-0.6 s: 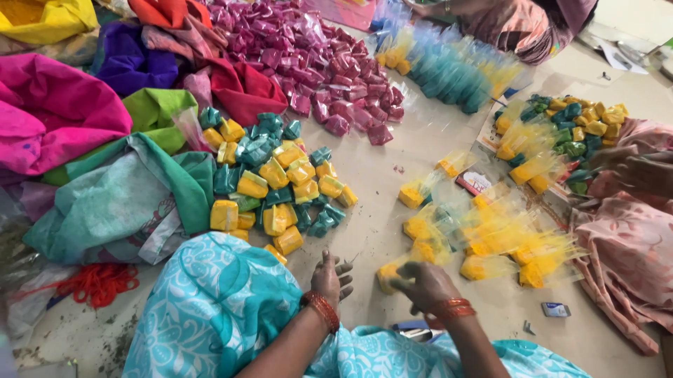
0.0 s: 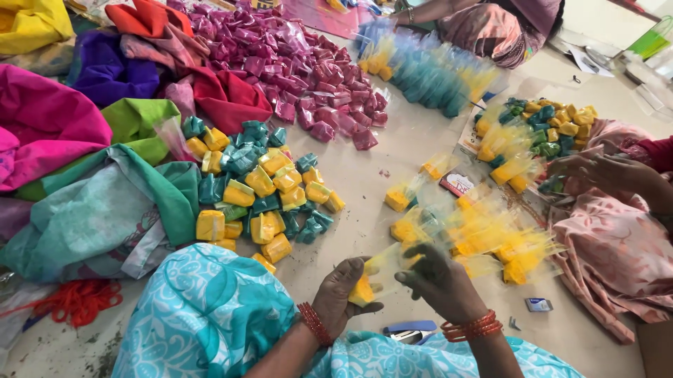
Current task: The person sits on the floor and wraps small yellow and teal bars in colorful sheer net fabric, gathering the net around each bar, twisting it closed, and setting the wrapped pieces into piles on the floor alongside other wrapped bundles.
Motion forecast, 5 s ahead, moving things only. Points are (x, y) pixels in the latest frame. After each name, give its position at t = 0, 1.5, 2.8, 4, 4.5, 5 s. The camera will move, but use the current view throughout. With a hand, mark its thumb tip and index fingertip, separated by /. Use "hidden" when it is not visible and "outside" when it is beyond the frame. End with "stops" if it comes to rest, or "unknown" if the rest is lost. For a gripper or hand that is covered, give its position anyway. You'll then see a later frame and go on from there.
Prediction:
yellow packet in a clear wrapper: (365, 287) (395, 307) (374, 290) (367, 295) (367, 285) (365, 284)
left hand: (356, 261)/(371, 261) (394, 289)/(398, 287) (367, 266)/(370, 267) (373, 281)/(368, 273) (363, 276)/(358, 271) (361, 280)/(357, 273)
right hand: (399, 277)/(403, 266) (400, 261)/(404, 256) (396, 286)/(402, 278) (374, 289)/(378, 278) (375, 279)/(381, 273) (375, 282)/(380, 275)

